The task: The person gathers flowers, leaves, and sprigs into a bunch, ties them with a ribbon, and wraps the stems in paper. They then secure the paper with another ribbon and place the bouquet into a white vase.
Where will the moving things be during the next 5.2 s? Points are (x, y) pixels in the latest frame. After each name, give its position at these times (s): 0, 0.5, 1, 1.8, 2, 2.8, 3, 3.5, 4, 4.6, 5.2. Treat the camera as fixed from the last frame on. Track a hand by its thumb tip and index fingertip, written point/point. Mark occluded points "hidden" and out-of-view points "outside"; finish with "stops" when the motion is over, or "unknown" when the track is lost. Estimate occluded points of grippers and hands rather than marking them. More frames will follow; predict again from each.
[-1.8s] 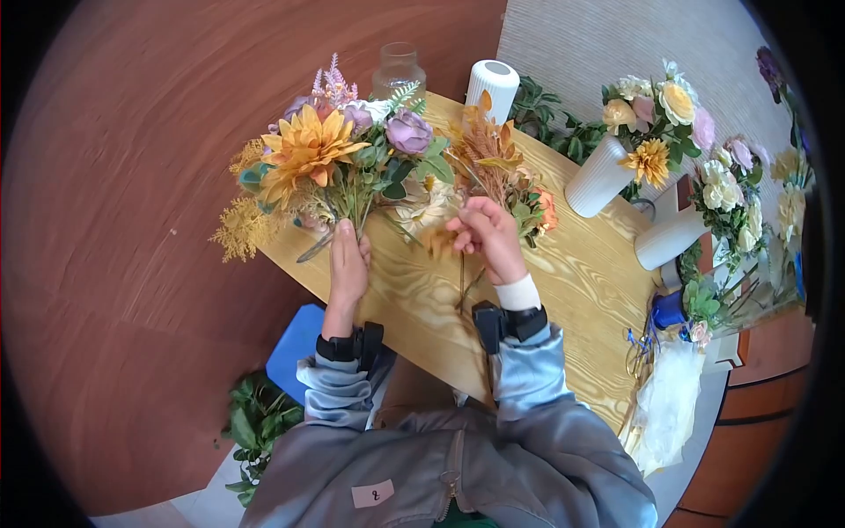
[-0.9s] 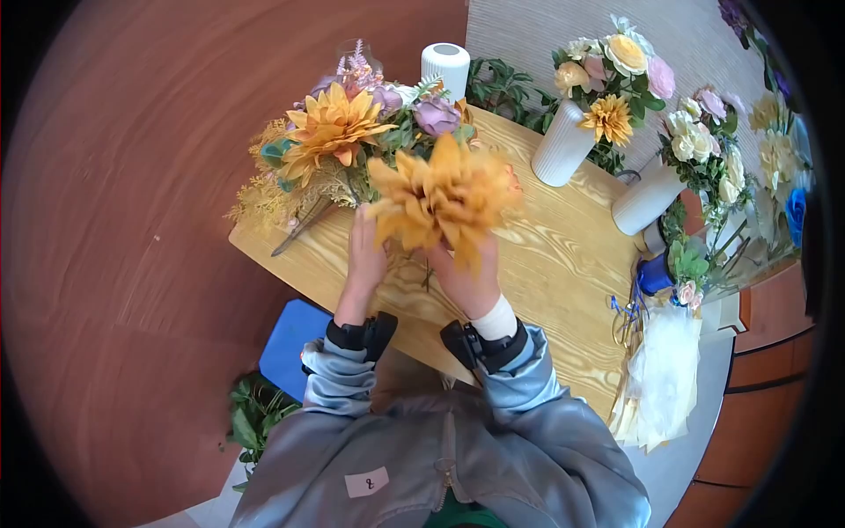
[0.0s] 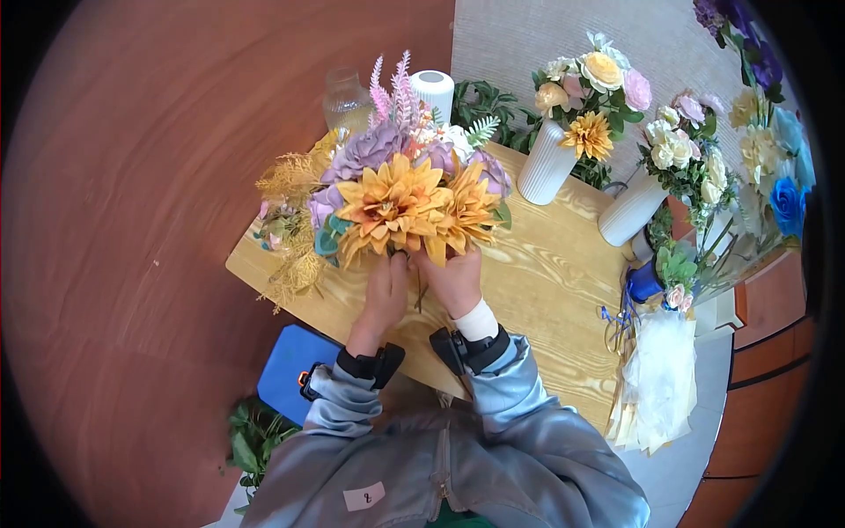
mixed bouquet of artificial flowers: (389, 191) (412, 215) (445, 245) (574, 272) (562, 295) (582, 286) (587, 280) (584, 270) (591, 265) (580, 263) (583, 255)
orange dahlia stem: (462, 211) (487, 250) (517, 285) hidden hidden (610, 338) (616, 332) (616, 319) (613, 299) (598, 283) (604, 273)
left hand: (399, 260)/(405, 262) (387, 287)/(386, 271) (392, 287)/(393, 264) (512, 325)/(526, 306) (513, 337)/(524, 324) (550, 332)/(554, 337) (558, 329)/(555, 340) (558, 327)/(551, 343) (563, 318)/(566, 327) (563, 311)/(567, 317) (567, 307)/(568, 314)
right hand: (414, 244)/(419, 233) (435, 280)/(417, 266) (461, 308)/(453, 277) (557, 308)/(552, 290) (529, 332)/(544, 313) (551, 321)/(538, 321) (559, 318)/(542, 312) (564, 311)/(541, 311) (577, 305)/(552, 313) (560, 301)/(543, 314) (569, 296)/(547, 308)

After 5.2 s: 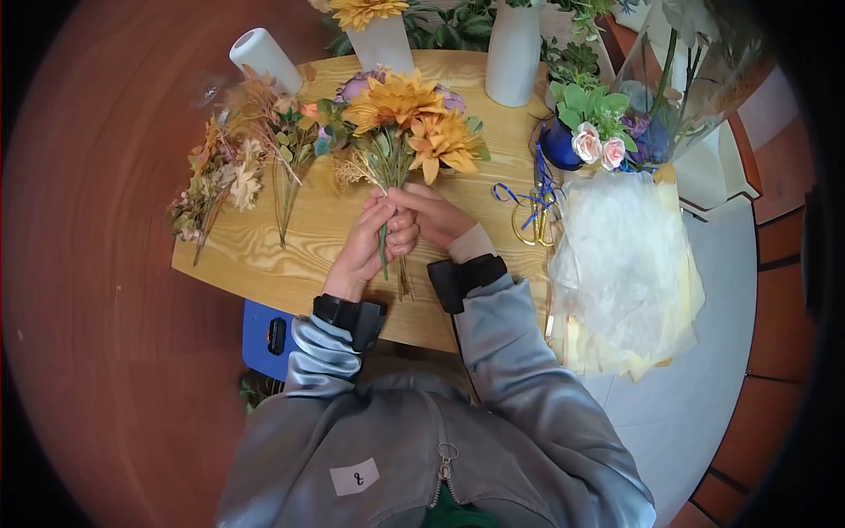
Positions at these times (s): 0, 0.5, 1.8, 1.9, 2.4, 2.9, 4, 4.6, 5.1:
mixed bouquet of artificial flowers: (393, 132) (403, 130) (378, 115) (376, 115) (372, 122) (355, 116) (346, 121) (353, 116) (338, 111)
orange dahlia stem: (442, 143) (430, 131) (394, 115) (389, 117) (390, 125) (372, 110) (372, 117) (382, 108) (367, 102)
short blue ribbon: (510, 194) (510, 194) (476, 187) (480, 189) (384, 187) (348, 210) (326, 192) (335, 189) (351, 191)
left hand: (390, 201)/(396, 210) (394, 202)/(403, 215) (363, 178)/(369, 190) (362, 178)/(366, 191) (358, 187)/(367, 199) (345, 177)/(352, 188) (345, 180)/(347, 192) (349, 171)/(356, 181) (336, 167)/(344, 178)
right hand: (392, 187)/(375, 209) (396, 189)/(373, 210) (484, 196)/(497, 191) (489, 197)/(498, 195) (396, 207)/(399, 208) (414, 247)/(419, 245) (364, 196)/(365, 183) (368, 207)/(370, 208) (415, 183)/(419, 187)

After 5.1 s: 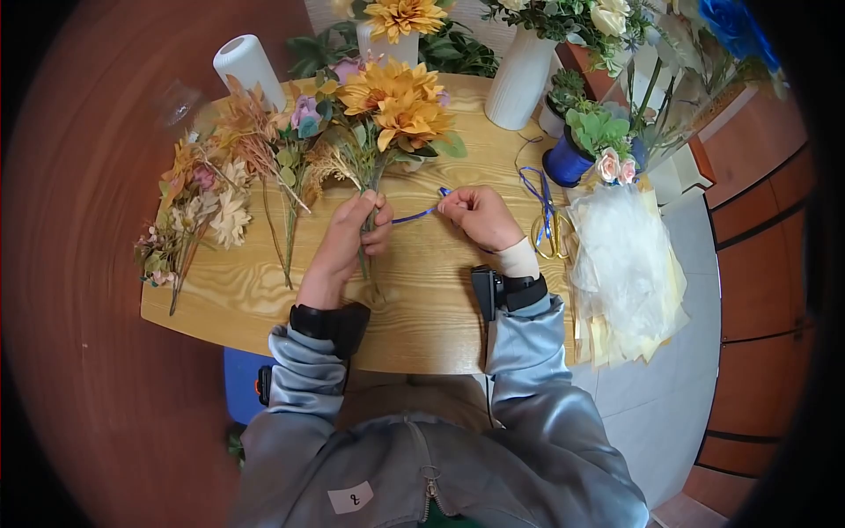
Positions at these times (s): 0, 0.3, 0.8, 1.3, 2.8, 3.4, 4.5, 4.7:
mixed bouquet of artificial flowers: (375, 127) (407, 120) (429, 138) (427, 146) (442, 154) (427, 150) stops
orange dahlia stem: (411, 120) (465, 134) (497, 158) (494, 171) (506, 192) (493, 186) (485, 185) (485, 184)
short blue ribbon: (409, 218) (426, 196) (398, 208) (393, 212) (378, 227) (385, 210) (378, 222) (379, 223)
left hand: (373, 191)/(381, 204) (408, 199)/(411, 217) (429, 216)/(426, 240) (425, 222)/(420, 246) (423, 224)/(433, 229) (416, 219)/(421, 232) (416, 225)/(408, 235) (414, 222)/(408, 231)
right hand: (441, 208)/(443, 212) (443, 198)/(445, 205) (430, 212)/(424, 209) (427, 216)/(432, 215) (435, 213)/(437, 219) (421, 221)/(420, 222) (420, 221)/(424, 230) (421, 220)/(427, 230)

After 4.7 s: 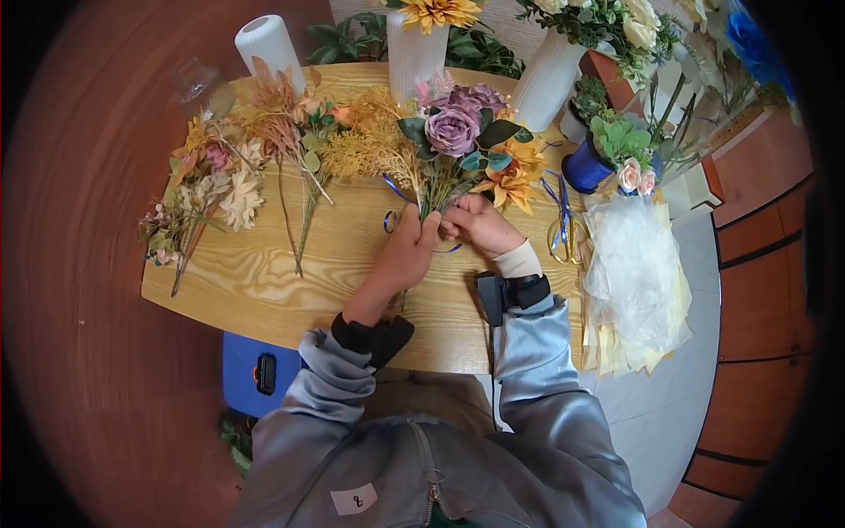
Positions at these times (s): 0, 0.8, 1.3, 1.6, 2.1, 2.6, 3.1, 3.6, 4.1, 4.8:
mixed bouquet of artificial flowers: (449, 148) (417, 137) (449, 143) (452, 145) (465, 160) (457, 164) (451, 160) (405, 133) (439, 148) (434, 146)
orange dahlia stem: (510, 183) (479, 161) (516, 183) (515, 188) (520, 201) (517, 206) (517, 200) (472, 152) (507, 190) (505, 184)
short blue ribbon: (399, 215) (427, 243) (437, 255) (445, 254) (402, 215) (443, 252) (407, 217) (423, 238) (442, 242) (400, 206)
left hand: (436, 216)/(428, 226) (413, 206)/(407, 211) (434, 214)/(434, 221) (431, 215)/(436, 218) (437, 222)/(433, 220) (429, 231)/(440, 238) (438, 229)/(436, 230) (399, 199)/(401, 222) (428, 220)/(429, 237) (426, 216)/(427, 234)
right hand: (442, 215)/(447, 226) (440, 209)/(434, 201) (441, 209)/(454, 223) (441, 208)/(447, 215) (430, 204)/(434, 218) (425, 209)/(423, 232) (426, 209)/(431, 226) (432, 212)/(424, 224) (433, 223)/(427, 220) (433, 223)/(434, 225)

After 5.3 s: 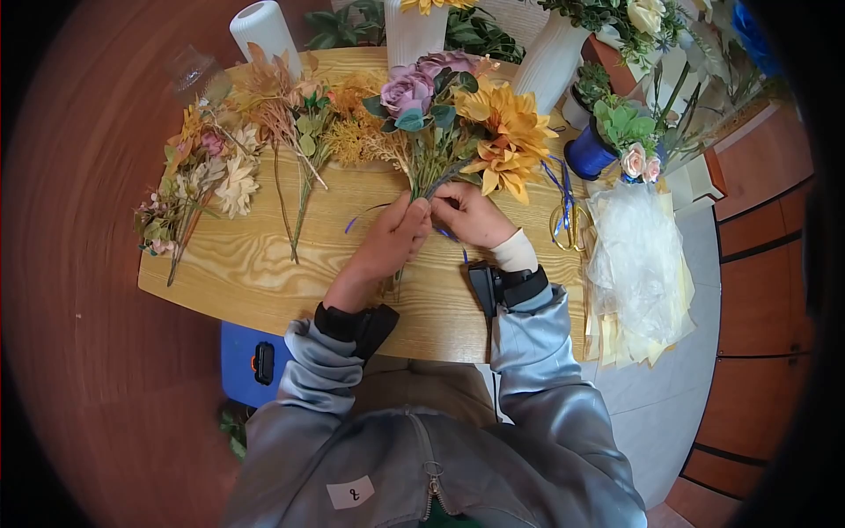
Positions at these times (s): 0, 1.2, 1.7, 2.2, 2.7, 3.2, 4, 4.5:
mixed bouquet of artificial flowers: (430, 127) (431, 124) (437, 128) (435, 128) (422, 129) (424, 129) (426, 132) (412, 131)
orange dahlia stem: (503, 166) (510, 159) (510, 155) (504, 158) (486, 153) (488, 153) (492, 160) (479, 154)
short blue ribbon: (436, 228) (386, 201) (393, 183) (395, 186) (427, 189) (432, 189) (423, 181) (417, 189)
left hand: (423, 200)/(425, 220) (427, 200)/(432, 217) (434, 198)/(431, 200) (427, 199)/(426, 198) (415, 199)/(408, 191) (417, 197)/(413, 192) (416, 202)/(411, 195) (403, 201)/(404, 203)
right hand: (431, 205)/(430, 209) (438, 190)/(424, 201) (430, 171)/(421, 199) (424, 175)/(422, 211) (409, 189)/(420, 172) (412, 191)/(418, 176) (412, 193)/(421, 197) (415, 193)/(414, 202)

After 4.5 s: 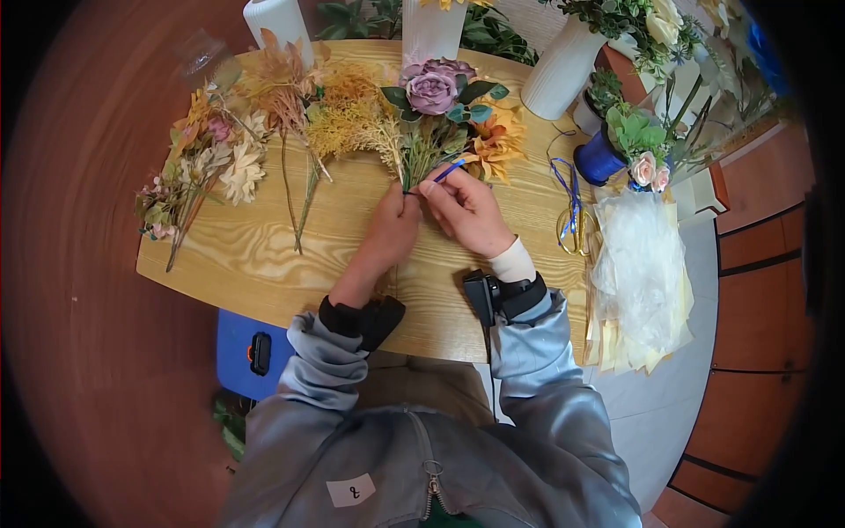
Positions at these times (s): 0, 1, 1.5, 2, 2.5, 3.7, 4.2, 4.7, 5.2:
mixed bouquet of artificial flowers: (425, 125) (425, 128) (450, 138) (472, 145) (473, 142) (480, 136) (424, 123) (437, 138) (437, 140)
orange dahlia stem: (491, 153) (491, 155) (514, 176) hidden hidden (574, 203) (496, 150) (506, 174) (500, 175)
short blue ribbon: (428, 185) (419, 191) (427, 201) (442, 227) (434, 226) (430, 200) (423, 216) (426, 215) (434, 213)
left hand: (412, 196)/(413, 198) (413, 195)/(416, 205) (425, 212)/(414, 214) (442, 231)/(425, 222) (438, 233)/(425, 230) (448, 214)/(453, 240) (402, 192)/(411, 219) (420, 204)/(426, 222) (422, 206)/(420, 217)
right hand: (427, 189)/(425, 197) (450, 216)/(447, 215) (432, 195)/(426, 201) (419, 206)/(425, 207) (401, 193)/(413, 208) (406, 205)/(397, 181) (439, 236)/(439, 239) (450, 239)/(438, 246) (447, 216)/(438, 222)

